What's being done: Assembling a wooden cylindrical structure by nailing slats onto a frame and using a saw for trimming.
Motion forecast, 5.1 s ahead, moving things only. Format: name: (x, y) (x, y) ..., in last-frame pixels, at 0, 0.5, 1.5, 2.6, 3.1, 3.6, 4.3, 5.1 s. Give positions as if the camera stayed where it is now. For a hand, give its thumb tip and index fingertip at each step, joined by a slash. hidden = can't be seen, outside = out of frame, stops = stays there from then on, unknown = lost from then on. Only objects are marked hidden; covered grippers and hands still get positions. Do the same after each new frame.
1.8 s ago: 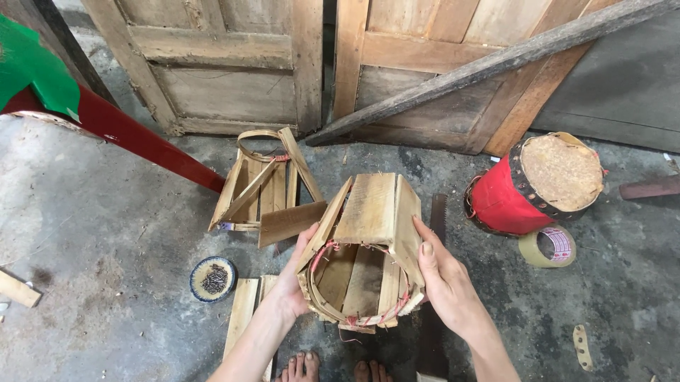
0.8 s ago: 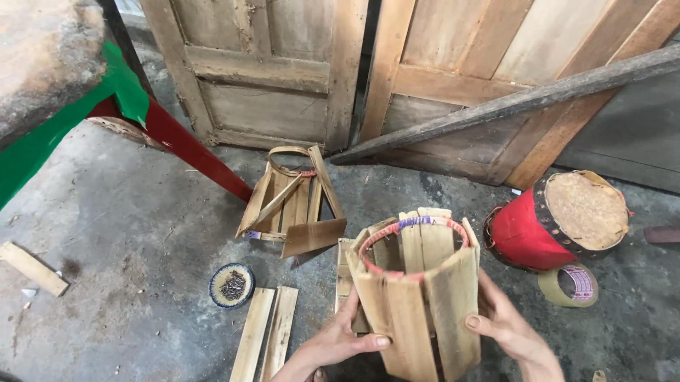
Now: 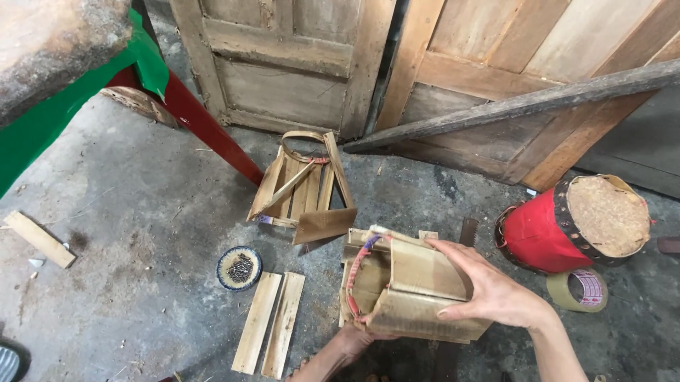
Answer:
wooden slatted cylinder: (416, 286) (409, 296) (402, 276) (395, 276) (390, 275) (388, 280) (406, 252) (402, 252)
right hand: (441, 318)/(429, 242) (428, 325)/(403, 251) (404, 279)/(392, 227) (464, 335)/(460, 331) (404, 317)/(398, 315) (423, 312)/(411, 292) (452, 255)/(436, 262) (446, 246)/(432, 255)

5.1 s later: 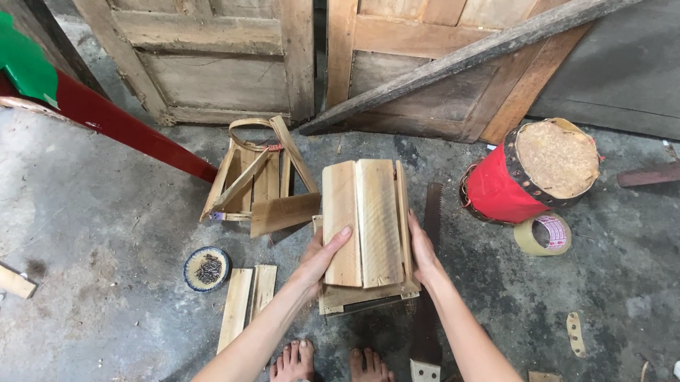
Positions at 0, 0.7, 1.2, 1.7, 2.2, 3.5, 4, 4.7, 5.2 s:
wooden slatted cylinder: (365, 225) (360, 212) (357, 210) (355, 208) (354, 209) (361, 211) (363, 211) (366, 210) (369, 211)
left hand: (350, 228)/(336, 229) (338, 216)/(331, 218) (332, 214)/(327, 216) (327, 215)/(323, 213) (325, 214)/(323, 212) (337, 269)/(323, 254) (340, 267)/(329, 245) (341, 265)/(336, 251) (347, 263)/(338, 252)
right hand: (408, 212)/(399, 223) (402, 199)/(395, 215) (402, 203)/(394, 210) (350, 293)/(350, 268) (339, 280)/(338, 264) (385, 271)/(385, 264) (382, 272)/(390, 258) stops

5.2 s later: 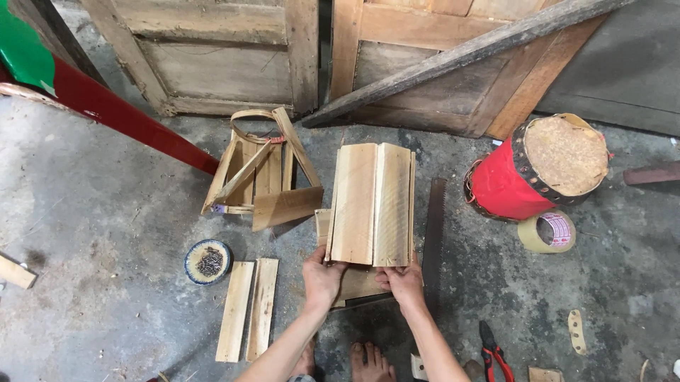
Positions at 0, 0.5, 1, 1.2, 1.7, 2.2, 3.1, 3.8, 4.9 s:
right hand: (384, 264)/(395, 256) (382, 266)/(392, 258) (383, 267)/(392, 261) (383, 267)/(392, 260) (383, 265)/(392, 257) (382, 264)/(394, 257) (383, 263)/(398, 254) (382, 262)/(396, 249) (367, 265)/(357, 264)

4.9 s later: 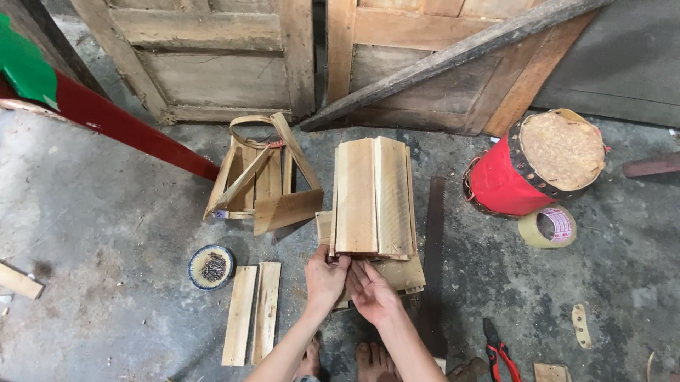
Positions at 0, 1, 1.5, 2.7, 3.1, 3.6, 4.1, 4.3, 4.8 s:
right hand: (367, 263)/(357, 262) (365, 262)/(359, 260) (364, 260)/(357, 258) (389, 265)/(402, 244) (384, 264)/(401, 245) (385, 265)/(401, 244) (384, 267)/(410, 246) stops

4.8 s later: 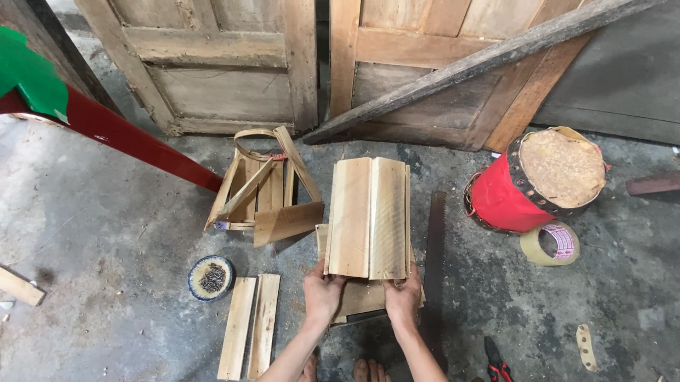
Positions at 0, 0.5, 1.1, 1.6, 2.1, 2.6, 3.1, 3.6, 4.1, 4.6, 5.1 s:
left hand: (343, 278)/(335, 257) (344, 271)/(340, 269) (352, 270)/(355, 266) stops
right hand: (384, 281)/(408, 261) (383, 271)/(392, 258) (384, 273)/(385, 266) (384, 271)/(384, 265) (384, 271)/(383, 268) (384, 272)/(384, 269) (383, 270)/(381, 268) (384, 270)/(382, 269) (381, 268)/(380, 263) (380, 265)/(380, 262) (392, 275)/(401, 256)

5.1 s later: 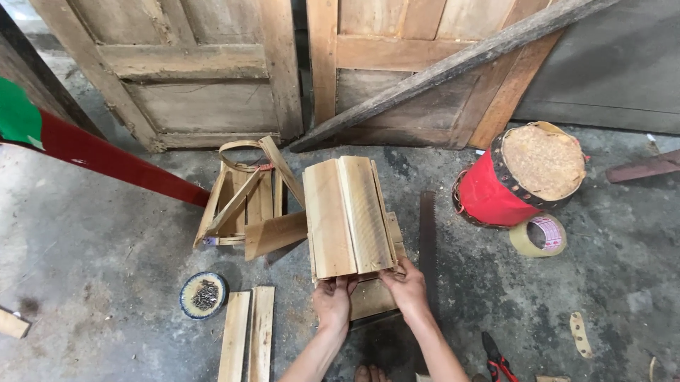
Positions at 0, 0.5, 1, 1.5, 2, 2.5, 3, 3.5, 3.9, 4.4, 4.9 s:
left hand: (342, 278)/(341, 272) (341, 275)/(342, 270) (339, 273)/(342, 270) (337, 273)/(337, 274) (336, 281)/(336, 282) (336, 277)/(327, 272) (331, 278)/(324, 271) (326, 287)/(318, 268) (315, 278)/(311, 268) (317, 278)/(310, 260) (321, 265)/(319, 261)
right hand: (383, 277)/(390, 257) (376, 274)/(383, 265) (375, 274)/(381, 265) (370, 270)/(381, 269) (369, 275)/(386, 261) (370, 274)/(389, 260) (369, 276)/(389, 260) (372, 276)/(389, 257) (371, 274)/(386, 259) (370, 274)/(383, 260) (367, 275)/(382, 264)

